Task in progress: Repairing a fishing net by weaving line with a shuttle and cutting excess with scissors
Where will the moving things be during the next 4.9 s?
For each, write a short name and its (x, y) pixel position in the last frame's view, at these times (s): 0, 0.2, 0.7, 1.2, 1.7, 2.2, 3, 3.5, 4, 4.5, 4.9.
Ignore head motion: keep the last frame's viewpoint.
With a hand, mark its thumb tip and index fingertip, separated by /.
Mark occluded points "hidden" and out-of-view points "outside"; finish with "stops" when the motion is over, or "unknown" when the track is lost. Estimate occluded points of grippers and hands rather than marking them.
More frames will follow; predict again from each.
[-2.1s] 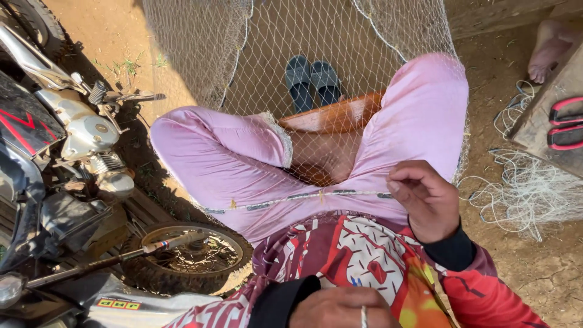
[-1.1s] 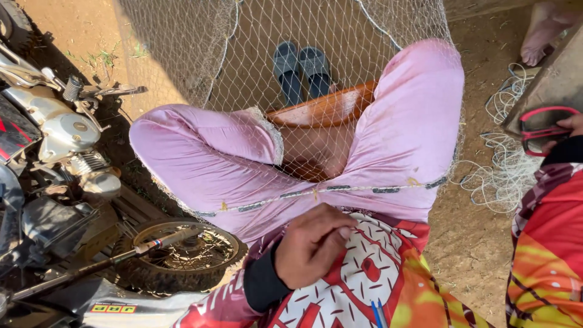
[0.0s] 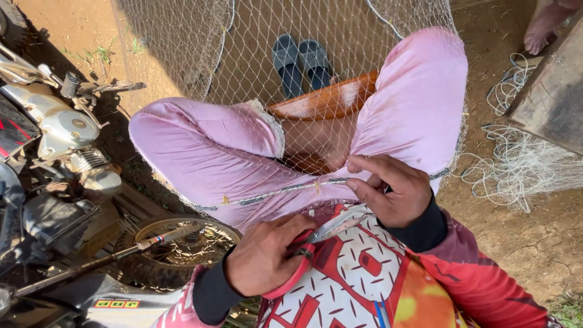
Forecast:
red-handled scissors: (307, 244) (306, 238) (319, 222) (323, 219) (293, 242) (295, 248) (300, 246) (310, 242) (323, 240) (328, 237) (330, 236)
left hand: (302, 259)/(313, 230) (303, 252)/(313, 217) (314, 235)/(322, 200) (317, 228)/(325, 196) (294, 259)/(303, 247) (291, 266)/(302, 252) (297, 264)/(310, 251) (311, 260)/(326, 250) (323, 252)/(345, 252) (326, 254)/(349, 252) (328, 254)/(351, 250)
right hand: (356, 185)/(356, 159) (360, 185)/(357, 176) (364, 194)/(363, 184) (367, 193)/(366, 184) (380, 175)/(379, 163) (366, 172)/(357, 167) (368, 167)/(367, 164) (398, 184)/(393, 179) (403, 190)/(401, 185) (397, 194)/(399, 190) (397, 197)/(397, 192)

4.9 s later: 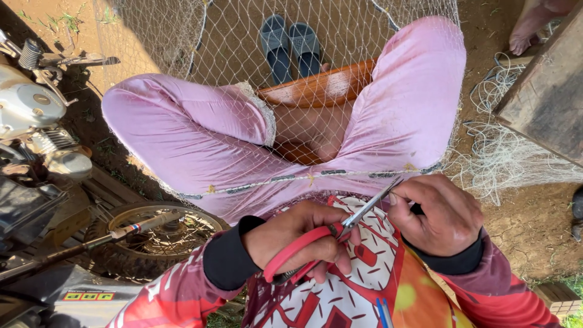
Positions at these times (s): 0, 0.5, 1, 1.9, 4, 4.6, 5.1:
red-handled scissors: (332, 232) (315, 238) (283, 245) (322, 230) hidden outside outside
blue netting shuttle: (383, 313) (383, 313) (383, 313) (383, 313) (299, 189) (343, 187) (342, 171)
left hand: (330, 251)/(354, 247) (309, 253)/(333, 253) (280, 260)/(302, 259) (318, 243)/(344, 240) (313, 210)/(332, 182) (354, 210)/(351, 192) (335, 180)/(343, 168)
right hand: (399, 194)/(401, 190) (402, 181)/(407, 176) (386, 170)/(382, 150) (386, 180)/(387, 175) unknown

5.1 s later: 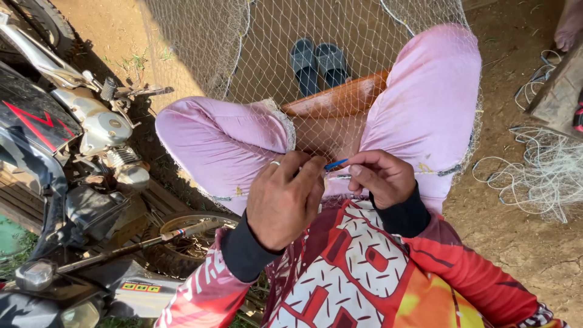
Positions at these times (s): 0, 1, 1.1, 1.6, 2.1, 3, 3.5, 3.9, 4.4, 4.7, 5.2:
blue netting shuttle: (328, 168) (513, 239) (510, 238) (488, 202) (491, 196) (375, 170) (416, 158) (442, 153) (330, 144) (330, 141) (323, 142)
left hand: (317, 175)/(324, 163) (497, 252)/(507, 234) (495, 248)/(503, 233) (480, 219)/(486, 204) (482, 209)/(486, 196) (363, 177)/(377, 156) (407, 164)/(420, 153) (431, 156)/(445, 151) (351, 163)/(343, 158) (356, 156)/(347, 152) (344, 156)/(349, 139)
right hand: (354, 170)/(351, 161) (355, 178)/(357, 161) (356, 174)/(357, 154) (362, 172)/(361, 163) (360, 172)/(360, 160) (355, 177)/(353, 155) (364, 167)/(354, 148) (361, 170)/(351, 140) (370, 170)/(361, 170) (368, 166)/(358, 161) (371, 163)/(358, 160)

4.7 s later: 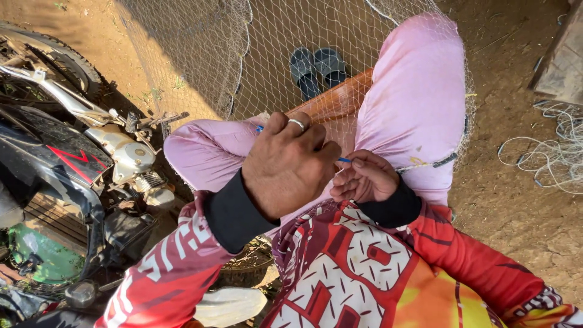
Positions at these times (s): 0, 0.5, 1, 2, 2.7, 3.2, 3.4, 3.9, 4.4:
blue netting shuttle: (305, 145) (300, 147) (350, 186) hidden hidden (496, 289) (468, 237) (289, 190) (326, 181)
left hand: (330, 157)/(321, 154) (321, 158)/(323, 141) (359, 191)/(367, 170) (453, 320)/(471, 313) (440, 325)/(450, 311) (473, 300)/(494, 268) (431, 245)/(448, 221) (310, 197)/(305, 178) (328, 192)/(325, 165)
right hand: (361, 164)/(349, 160) (364, 161)/(349, 159) (359, 167)/(347, 162) (355, 176)/(350, 170) (353, 176)/(349, 171) (354, 180)/(354, 170) (357, 172)/(353, 171) (357, 173)/(350, 177) (352, 170)/(340, 178)

